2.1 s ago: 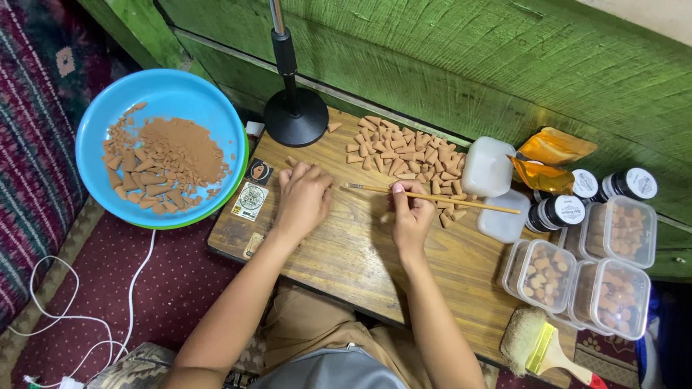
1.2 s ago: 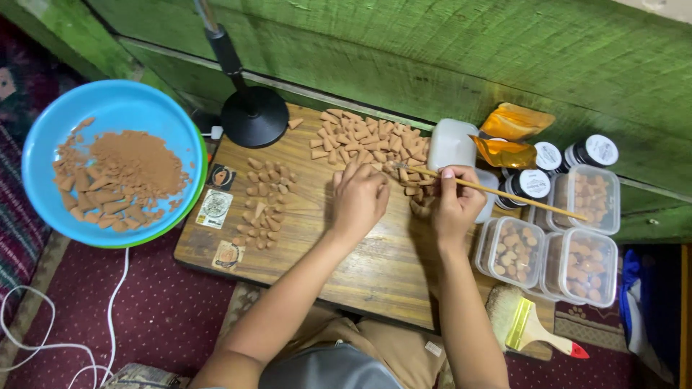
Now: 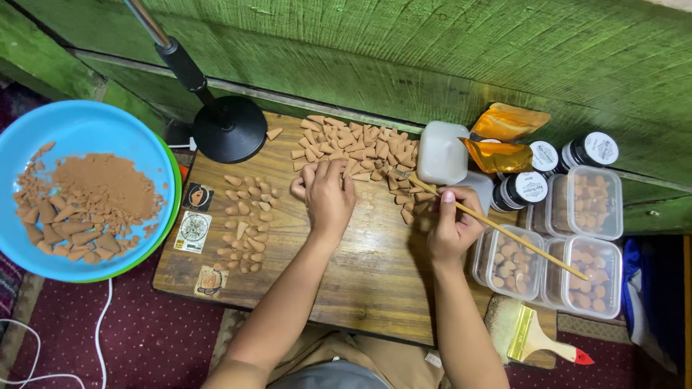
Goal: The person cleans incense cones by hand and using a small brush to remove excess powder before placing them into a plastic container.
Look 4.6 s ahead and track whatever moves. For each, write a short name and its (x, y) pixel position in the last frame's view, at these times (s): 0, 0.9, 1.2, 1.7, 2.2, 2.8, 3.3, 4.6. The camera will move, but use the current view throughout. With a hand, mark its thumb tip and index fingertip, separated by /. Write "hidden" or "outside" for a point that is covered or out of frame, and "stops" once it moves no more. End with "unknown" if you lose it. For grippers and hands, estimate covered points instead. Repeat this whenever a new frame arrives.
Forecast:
thin wooden-handled paintbrush: (489, 223) (486, 232) (480, 222) (482, 229) (477, 234) (481, 235) (482, 237) (489, 234)
left hand: (348, 179)/(346, 168) (363, 183)/(365, 176) (360, 184)/(359, 175) (365, 175)/(360, 165) (365, 176)/(367, 167) (359, 172)/(364, 170) (358, 170)/(365, 170) (375, 179)/(370, 169)
right hand: (453, 189)/(442, 193) (444, 192)/(435, 194) (436, 197)/(426, 201) (445, 200)/(435, 203) (434, 199)/(426, 201) (430, 203)/(423, 204) (445, 200)/(435, 201) (445, 199)/(433, 204)

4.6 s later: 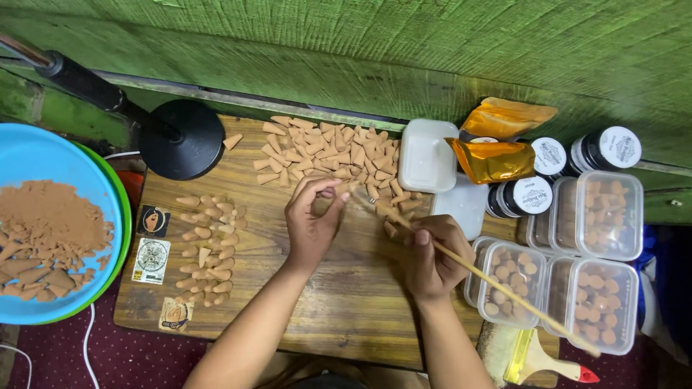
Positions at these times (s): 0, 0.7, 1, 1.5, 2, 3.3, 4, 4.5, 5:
right hand: (423, 229)/(411, 231) (412, 228)/(405, 229) (422, 227)/(413, 228) (429, 217)/(420, 218) (419, 218)/(412, 221) (424, 223)/(418, 222) (437, 224)/(428, 224) (438, 223)/(428, 222) (431, 222)/(421, 225)

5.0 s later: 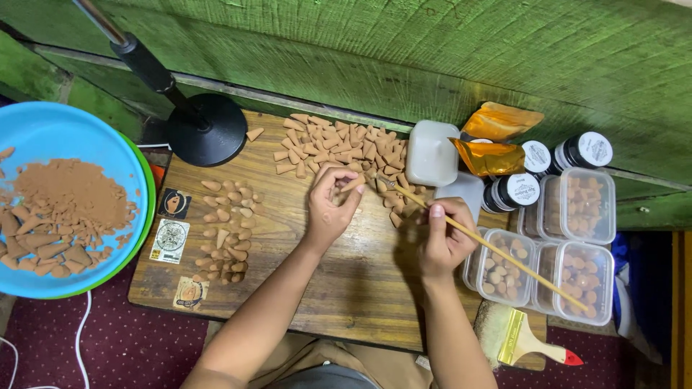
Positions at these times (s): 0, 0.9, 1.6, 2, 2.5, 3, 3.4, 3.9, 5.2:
thin wooden-handled paintbrush: (482, 241) (466, 251) (474, 245) (478, 250) (467, 245) (476, 251) (482, 250) (481, 242) (483, 237)
right hand: (440, 202)/(430, 207) (416, 215)/(409, 219) (429, 211)/(421, 212) (434, 213)/(425, 215) (418, 217)/(412, 220) (431, 214)/(425, 215) (436, 212)/(430, 215) (438, 207)/(428, 211) (440, 206)/(430, 209)

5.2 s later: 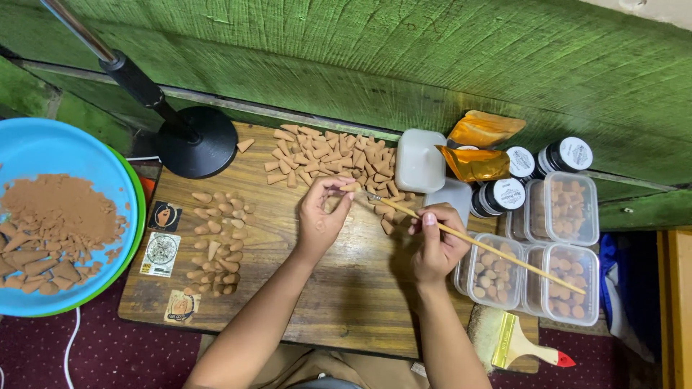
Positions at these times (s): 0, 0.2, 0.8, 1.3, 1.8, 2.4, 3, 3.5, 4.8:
thin wooden-handled paintbrush: (471, 241) (472, 240) (473, 236) (467, 247) (462, 259) (464, 248) (459, 242) (465, 248) (461, 244)
right hand: (429, 212)/(420, 215) (435, 212)/(424, 214) (439, 213)/(427, 214) (424, 212)/(414, 214) (419, 220)/(412, 220) (425, 214)/(416, 215) (417, 205)/(408, 211) (426, 213)/(416, 216) (419, 206)/(411, 210)

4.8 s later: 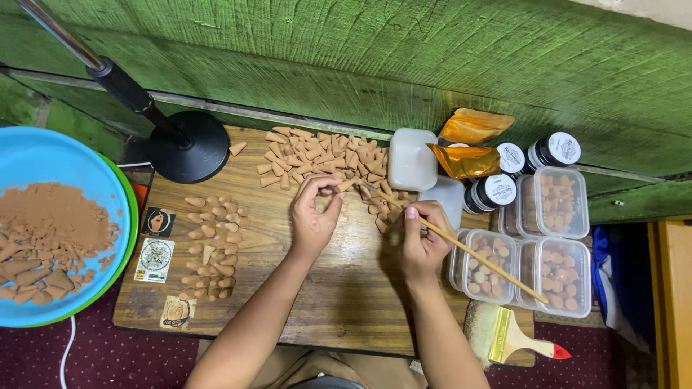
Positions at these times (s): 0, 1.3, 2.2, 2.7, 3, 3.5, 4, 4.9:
right hand: (412, 204)/(404, 209) (414, 213)/(406, 214) (420, 207)/(410, 212) (424, 209)/(414, 212) (419, 204)/(410, 208) (411, 214)/(406, 217) (413, 218)/(407, 221) (433, 211)/(423, 213)

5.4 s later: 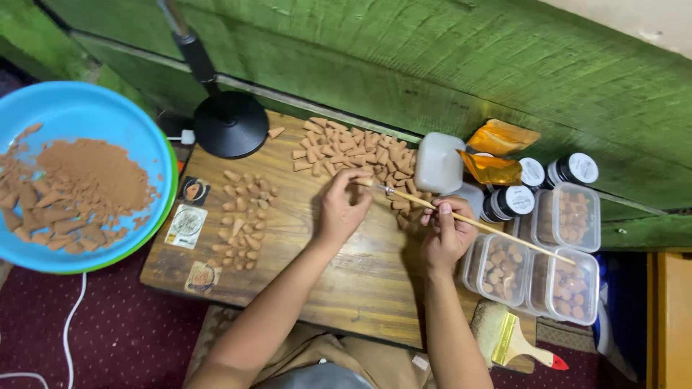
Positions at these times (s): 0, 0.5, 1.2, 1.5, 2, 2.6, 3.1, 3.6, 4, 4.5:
thin wooden-handled paintbrush: (471, 221) (437, 219) (377, 209) (370, 208) (397, 229) (439, 320) (427, 309) (419, 291) stops
left hand: (365, 194)/(369, 178) (308, 214)/(313, 208) (276, 217)/(278, 215) (273, 220)/(275, 214) (276, 220)/(279, 208) (358, 261)/(362, 250) (365, 278)/(370, 264) (356, 273)/(356, 253) (355, 272)/(357, 252) (363, 258)/(364, 240)
right hand: (447, 203)/(437, 205) (401, 202)/(395, 204) (337, 202)/(333, 208) (332, 203)/(327, 209) (364, 210)/(356, 212) (427, 295)/(409, 285) (428, 301)/(423, 293) (414, 283)/(421, 276) (416, 282)/(423, 277) (419, 278)/(426, 274)

